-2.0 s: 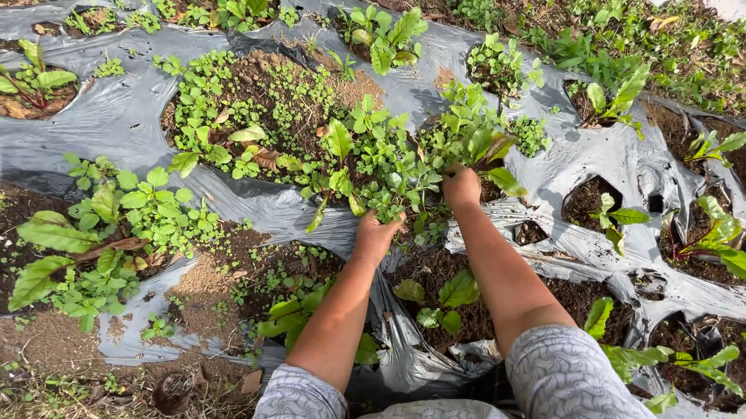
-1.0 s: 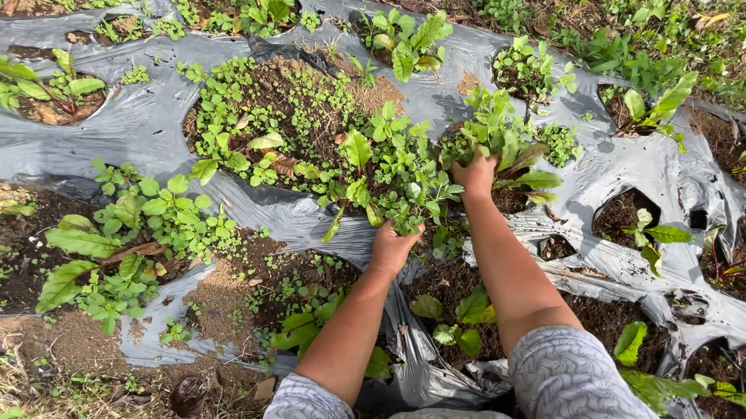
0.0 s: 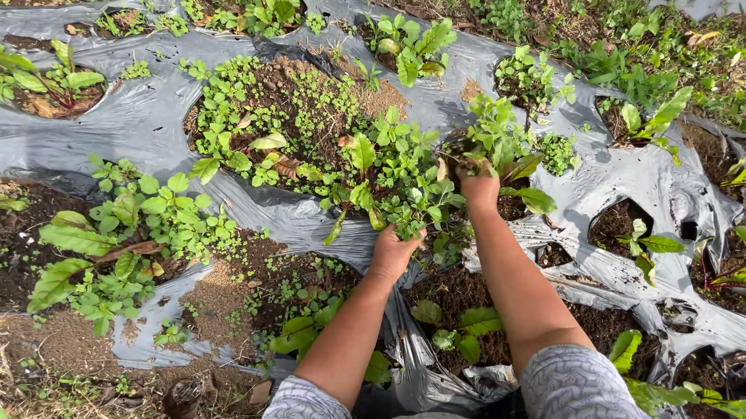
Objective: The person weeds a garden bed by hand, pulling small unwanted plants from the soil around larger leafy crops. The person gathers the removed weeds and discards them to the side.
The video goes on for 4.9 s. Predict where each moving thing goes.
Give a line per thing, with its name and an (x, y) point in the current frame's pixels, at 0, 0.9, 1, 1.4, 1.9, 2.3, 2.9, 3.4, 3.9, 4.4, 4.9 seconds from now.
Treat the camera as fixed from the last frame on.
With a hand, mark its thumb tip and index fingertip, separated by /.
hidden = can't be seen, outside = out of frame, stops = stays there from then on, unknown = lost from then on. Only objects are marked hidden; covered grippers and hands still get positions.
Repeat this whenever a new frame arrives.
bunch of leafy weeds: (418, 206) (424, 204) (425, 205) (423, 206) (422, 204) (422, 204) (426, 206) (425, 208) (427, 207) (439, 223) (437, 222)
light green weed clump: (492, 135) (513, 125) (510, 125) (495, 148) (482, 127) (472, 154) (476, 172) (452, 190) (448, 192) hidden hidden
right hand: (458, 172)/(469, 168) (492, 143)/(501, 144) (490, 149)/(499, 149) (468, 170)/(486, 162) (474, 144)/(483, 140) (482, 184)/(468, 179) (468, 191)/(479, 198) (460, 191)/(480, 180) (463, 225)/(466, 218) (469, 180)/(472, 172) (460, 177)/(462, 169)

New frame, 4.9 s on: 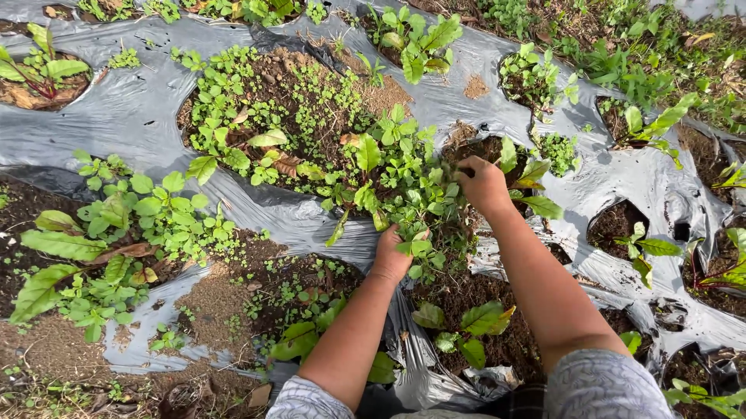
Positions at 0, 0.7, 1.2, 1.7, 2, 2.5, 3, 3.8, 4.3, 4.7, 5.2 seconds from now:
left hand: (427, 243)/(415, 237) (425, 244)/(414, 234) (409, 231)/(407, 235) (416, 242)/(407, 239) (423, 242)/(410, 238) (425, 245)/(412, 237) (426, 244)/(414, 233) (422, 244)/(411, 239) (426, 240)/(414, 236) stops
right hand: (455, 176)/(457, 168) (505, 161)/(508, 158) (506, 149)/(515, 141) (492, 180)/(481, 173) (482, 186)/(490, 181) (485, 176)/(504, 172) (487, 176)/(508, 174) (472, 206)/(480, 191) (465, 161)/(481, 150) (475, 183)/(478, 177) (462, 185)/(470, 176)

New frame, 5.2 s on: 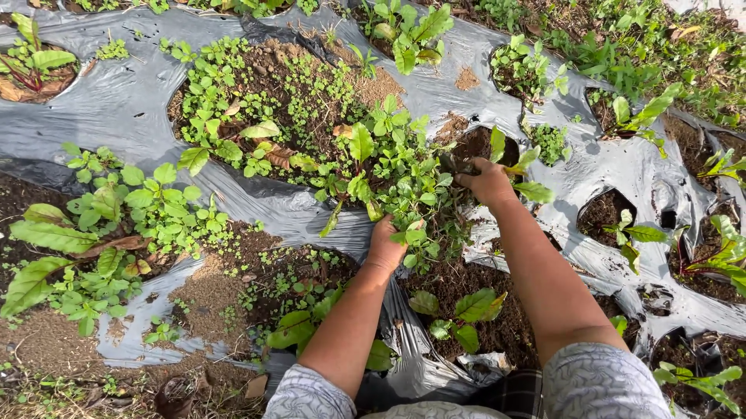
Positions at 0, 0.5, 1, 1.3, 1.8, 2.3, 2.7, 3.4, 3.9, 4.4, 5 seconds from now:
bunch of leafy weeds: (427, 211) (428, 212) (420, 217) (426, 220) (425, 219) (426, 223) (430, 221) (433, 228) (431, 222) (437, 211) (257, 230)
left hand: (424, 230)/(414, 228) (423, 230)/(413, 229) (426, 227)/(415, 228) (426, 227)/(416, 229) (424, 229)/(416, 227) (421, 227)/(413, 228) (425, 228)/(415, 229) (426, 226)/(416, 223) (426, 236)/(401, 209) (423, 263)/(419, 221) (254, 305)/(231, 253)
right hand: (458, 177)/(466, 168) (458, 170)/(455, 162) (453, 225)/(452, 222) (474, 198)/(467, 185) (455, 207)/(458, 192) (441, 163)/(439, 152) (481, 187)/(479, 181) (463, 221)/(461, 211) (465, 226)/(475, 216) (437, 230)/(450, 233) (225, 290)/(263, 263)

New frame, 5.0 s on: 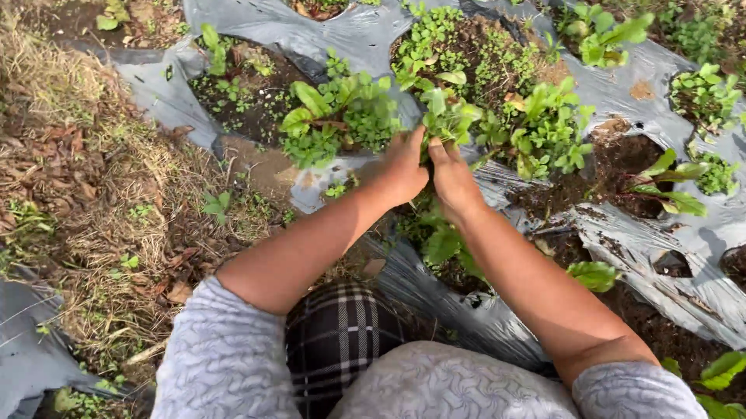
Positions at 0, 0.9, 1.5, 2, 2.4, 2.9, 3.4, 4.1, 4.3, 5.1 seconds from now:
bunch of leafy weeds: (444, 121) (295, 224) stops
small weed sprigs: hidden hidden hidden hidden hidden hidden hidden (409, 235) (427, 221) (415, 203)
small weed sprigs: hidden hidden hidden hidden hidden hidden hidden (378, 190) (384, 197) (370, 176)
left hand: (424, 170)/(422, 130) (382, 245)/(388, 234) (385, 250)/(388, 241) (354, 211)/(357, 205) (409, 219)/(413, 215) (413, 219)/(414, 217) (415, 225)/(421, 222) (376, 194)/(378, 188) (381, 206)/(382, 191) (377, 181)/(379, 173)
right hand: (425, 139)/(437, 147) (435, 283)/(450, 284) (458, 254)/(470, 239) (435, 293)/(438, 296) (427, 248)/(435, 247) (438, 249)/(448, 248) (446, 268)/(453, 268) (423, 239)/(413, 217) (418, 233)/(415, 224) (422, 212)/(421, 198)

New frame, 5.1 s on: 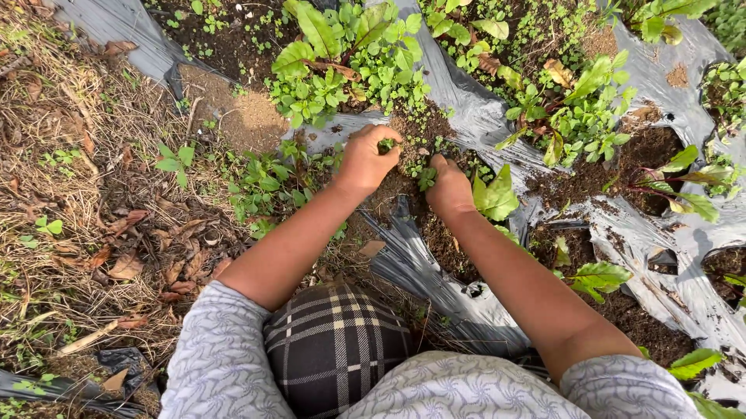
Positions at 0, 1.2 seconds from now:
right hand: (432, 189)/(433, 172) (418, 175)/(414, 165)

